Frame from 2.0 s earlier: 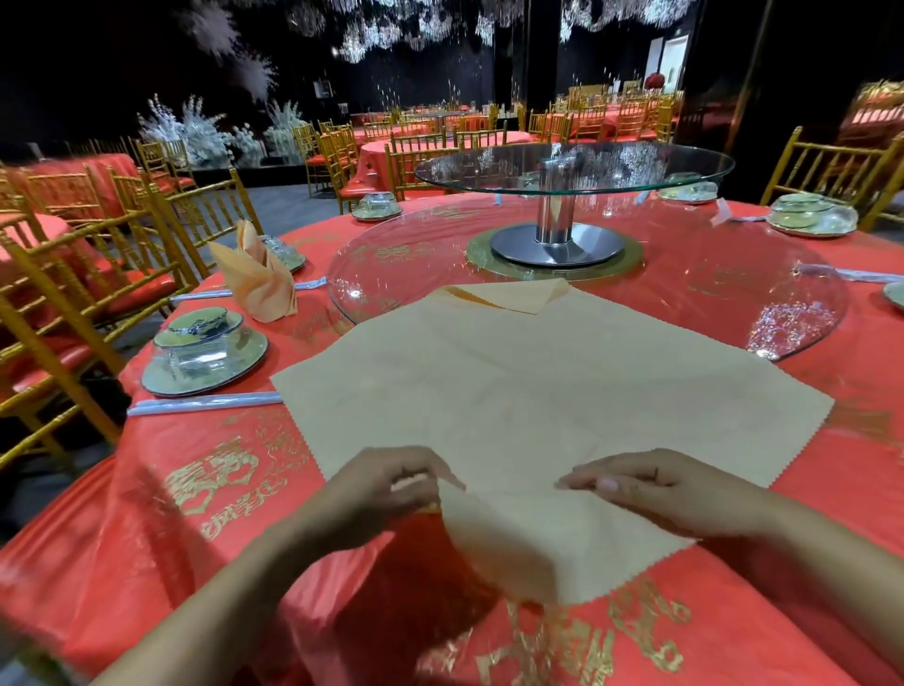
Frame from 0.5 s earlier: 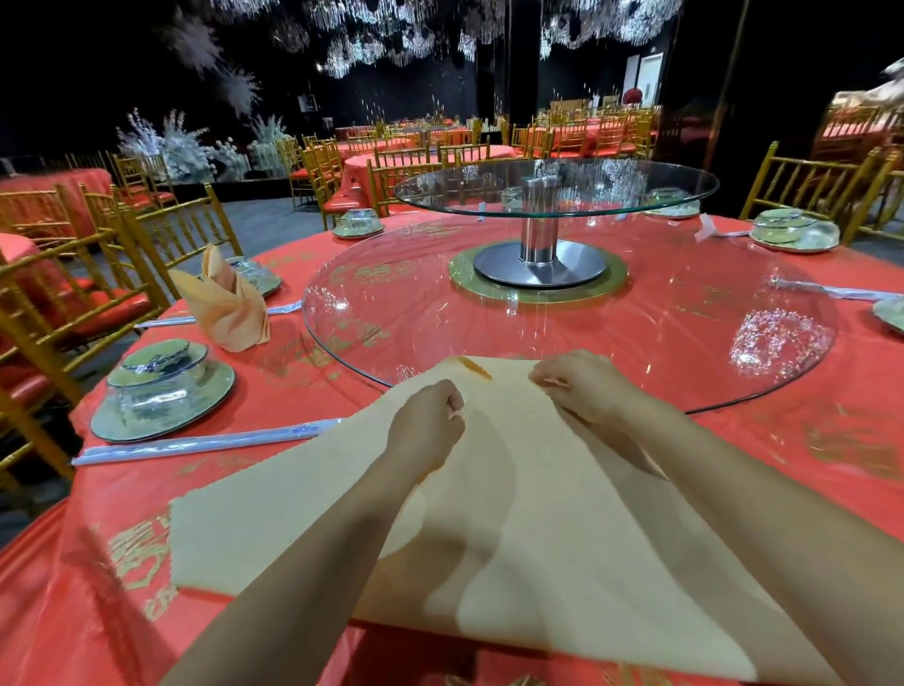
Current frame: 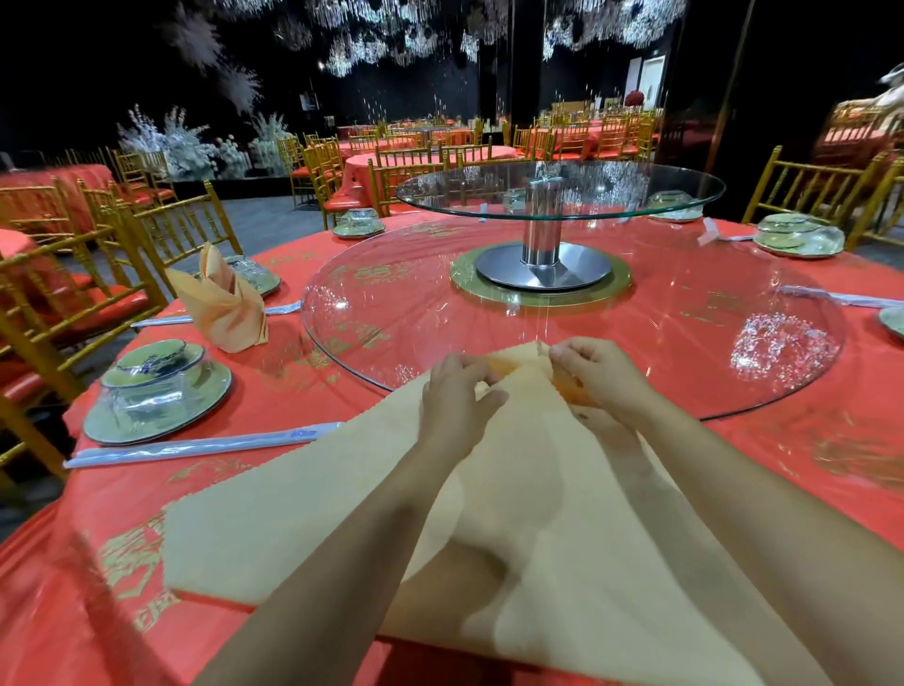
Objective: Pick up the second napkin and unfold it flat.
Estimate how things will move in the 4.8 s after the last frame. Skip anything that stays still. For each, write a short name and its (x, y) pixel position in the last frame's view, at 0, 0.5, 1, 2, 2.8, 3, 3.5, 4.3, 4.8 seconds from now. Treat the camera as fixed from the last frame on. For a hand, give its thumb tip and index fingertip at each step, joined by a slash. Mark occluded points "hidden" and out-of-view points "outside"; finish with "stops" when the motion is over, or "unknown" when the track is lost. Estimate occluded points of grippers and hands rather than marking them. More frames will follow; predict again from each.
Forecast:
beige cloth napkin: (501, 523) (511, 504) (514, 492) (567, 448) (510, 526) (509, 514) (534, 519) (547, 519) (543, 517)
left hand: (503, 391)/(500, 391) (506, 357)/(498, 363) (499, 358)/(491, 363) (419, 307)/(400, 342) (543, 562)/(512, 560) (536, 593)/(509, 514) (535, 615)/(509, 502) (528, 573)/(501, 502) (533, 574)/(536, 511)
right hand: (550, 350)/(558, 375) (540, 337)/(547, 361) (547, 318)/(542, 323) (709, 95)/(700, 85) (545, 321)/(542, 330) (537, 336)/(537, 325) (661, 462)/(705, 476) (725, 480)/(763, 495) (715, 491)/(736, 504)

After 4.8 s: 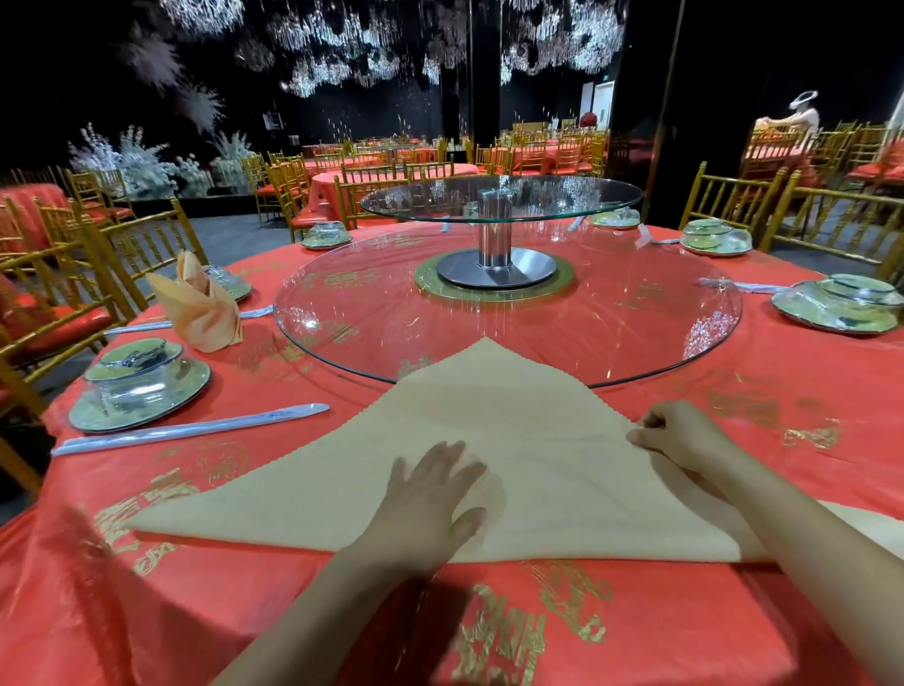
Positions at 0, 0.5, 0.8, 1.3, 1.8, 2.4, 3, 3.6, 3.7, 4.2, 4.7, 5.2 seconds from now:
beige cloth napkin: (492, 464) (490, 457) (491, 464) (491, 469) (495, 471) (478, 463) (466, 454) stops
left hand: (481, 502)/(485, 457) (496, 521)/(499, 460) (513, 528)/(500, 462) (506, 533)/(501, 463) (511, 537)/(503, 464) (511, 531)/(500, 460) (491, 511)/(486, 451) (491, 517)/(481, 454) (492, 524)/(483, 459) (661, 549)/(668, 512) (661, 562)/(671, 522) (661, 566)/(669, 524)
right hand: (630, 435)/(644, 442) (485, 492)/(495, 447) (533, 526)/(541, 451) (624, 515)/(641, 453) (676, 454)/(707, 460) (585, 398)/(612, 399) (791, 441)/(821, 456) (831, 518)/(847, 515) (830, 523)/(844, 514) (828, 521)/(840, 513) (701, 488)/(740, 449) (746, 466)/(815, 428)

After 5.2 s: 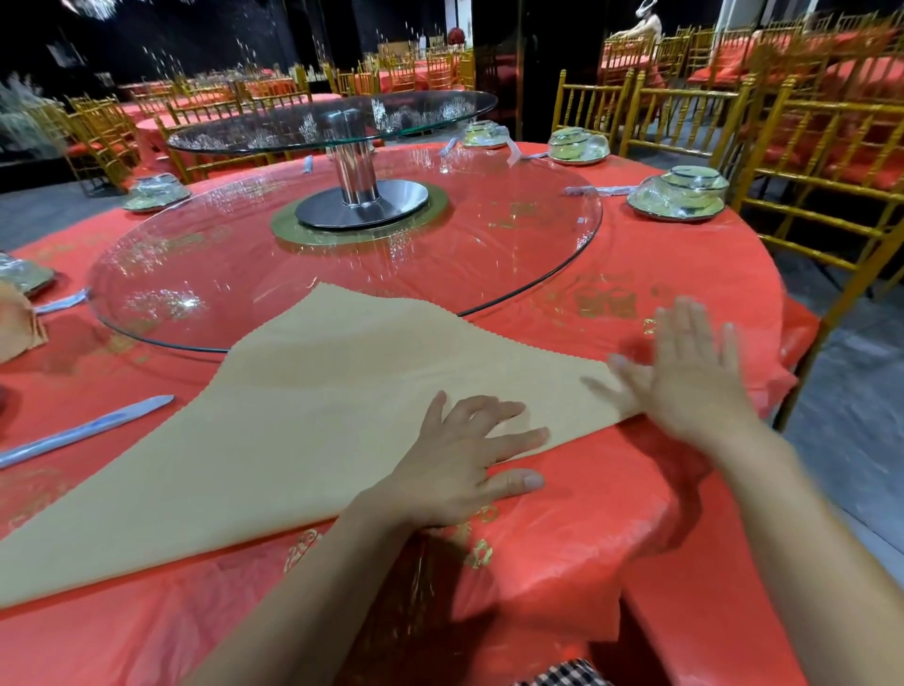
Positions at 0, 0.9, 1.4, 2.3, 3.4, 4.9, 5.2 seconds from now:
left hand: (537, 473)/(549, 429) (516, 421)/(517, 434) (440, 441)/(417, 394) (101, 548)/(78, 497) (439, 439)/(432, 398) (379, 438)/(362, 395) (84, 526)/(51, 482)
right hand: (609, 358)/(663, 309) (482, 374)/(481, 341) (467, 418)/(471, 367) (455, 428)/(467, 368) (435, 432)/(439, 374) (399, 440)/(396, 387) (397, 428)/(392, 383)

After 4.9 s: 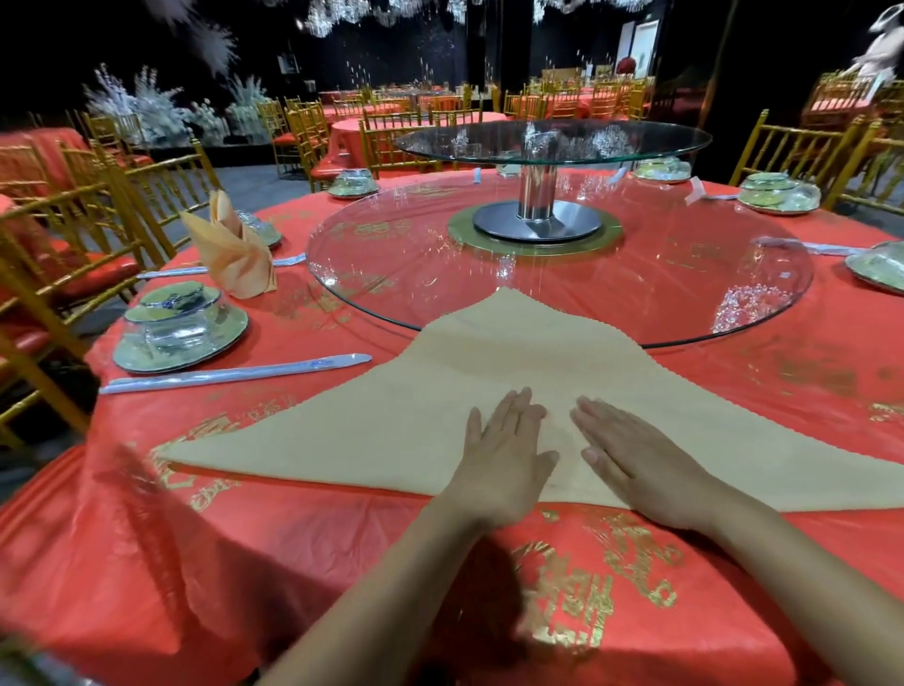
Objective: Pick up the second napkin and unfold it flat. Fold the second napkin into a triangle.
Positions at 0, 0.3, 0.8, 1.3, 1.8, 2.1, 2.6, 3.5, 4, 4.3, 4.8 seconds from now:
beige cloth napkin: (520, 410) (513, 410) (509, 410) (516, 412) (529, 435) (558, 432) (572, 429) (489, 455) (498, 446) stops
left hand: (554, 445)/(537, 400) (299, 442)/(280, 400) (202, 488)/(231, 464) (182, 472)/(206, 463) (326, 310)/(319, 303) (448, 328)/(441, 321) (464, 325)/(447, 324) (335, 381)/(335, 374) (344, 373)/(336, 355) (415, 453)/(399, 437) (429, 511)/(397, 431)
right hand: (593, 454)/(567, 401) (576, 440)/(566, 397) (538, 441)/(522, 420) (461, 491)/(467, 489) (536, 532)/(571, 549) (563, 535)/(581, 545) (565, 536)/(567, 538) (530, 542)/(568, 541) (515, 527)/(544, 533) (510, 529)/(543, 533) (505, 520)/(536, 530)

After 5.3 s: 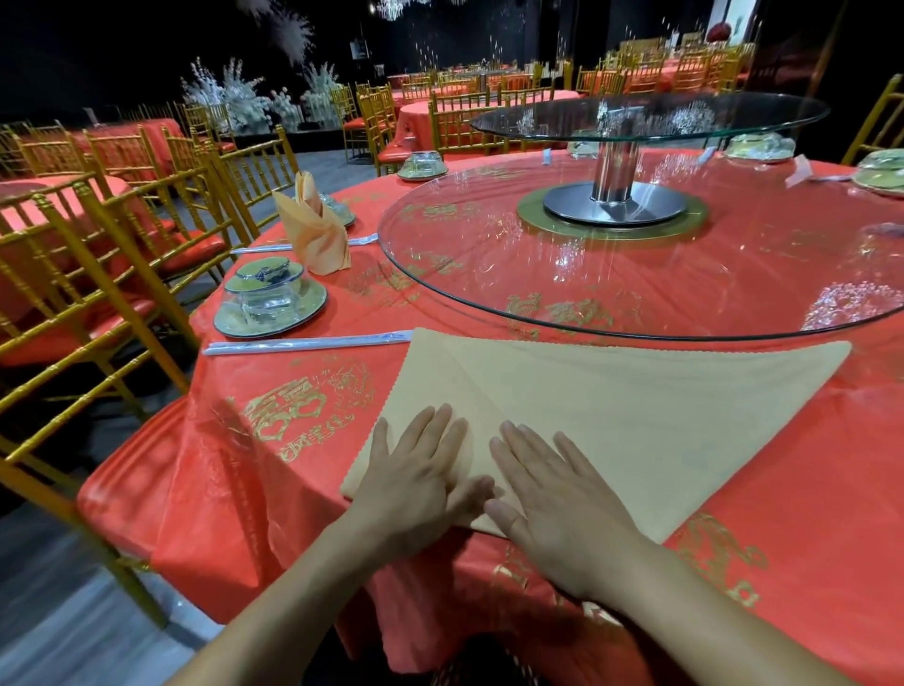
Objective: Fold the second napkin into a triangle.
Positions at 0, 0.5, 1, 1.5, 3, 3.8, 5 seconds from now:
beige cloth napkin: (568, 424) (570, 428) (576, 425) (577, 422) (565, 423) (574, 429) (504, 436)
left hand: (491, 482)/(463, 407) (447, 483)/(436, 405) (570, 509)/(553, 427) (509, 457)/(498, 395) (438, 442)/(403, 377) (483, 406)/(487, 402) (450, 369)/(448, 361)
right hand: (491, 477)/(506, 452) (546, 499)/(574, 463) (546, 496)/(571, 466) (540, 502)/(565, 460) (540, 496)/(563, 470) unknown

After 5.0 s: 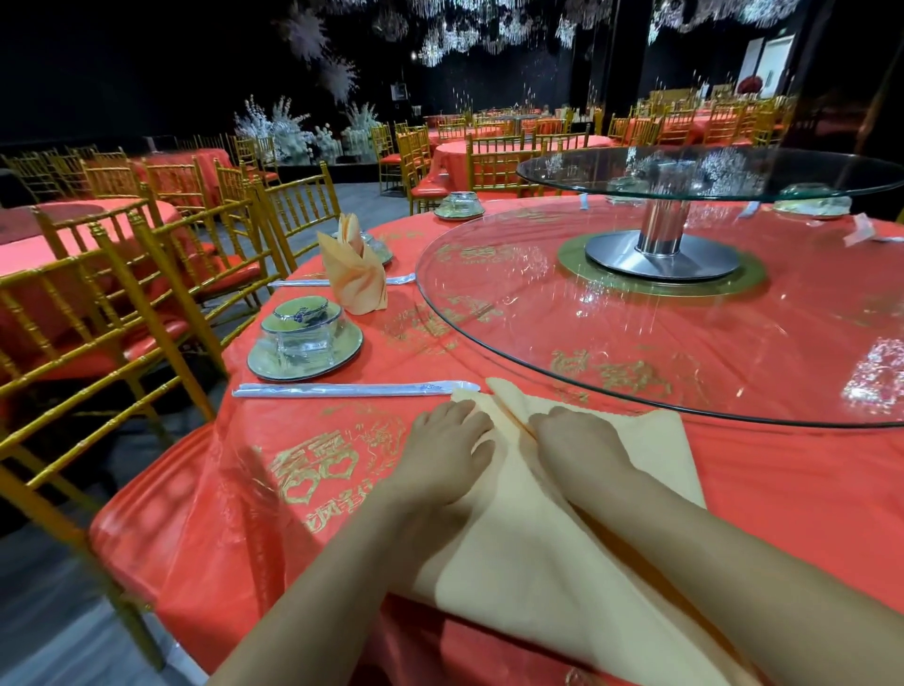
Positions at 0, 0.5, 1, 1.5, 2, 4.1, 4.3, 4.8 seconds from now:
left hand: (494, 436)/(489, 422) (488, 442)/(486, 407) (490, 436)/(482, 400) (488, 442)/(498, 405) (502, 419)/(491, 419) (551, 437)/(499, 399) (640, 501)/(609, 459) (659, 578)/(628, 537)
right hand: (552, 429)/(537, 421) (518, 428)/(503, 410) (523, 430)/(512, 423) (517, 434)/(512, 433) (559, 472)/(518, 439) outside/(688, 611) (646, 660)/(644, 632) (667, 502)/(633, 433)

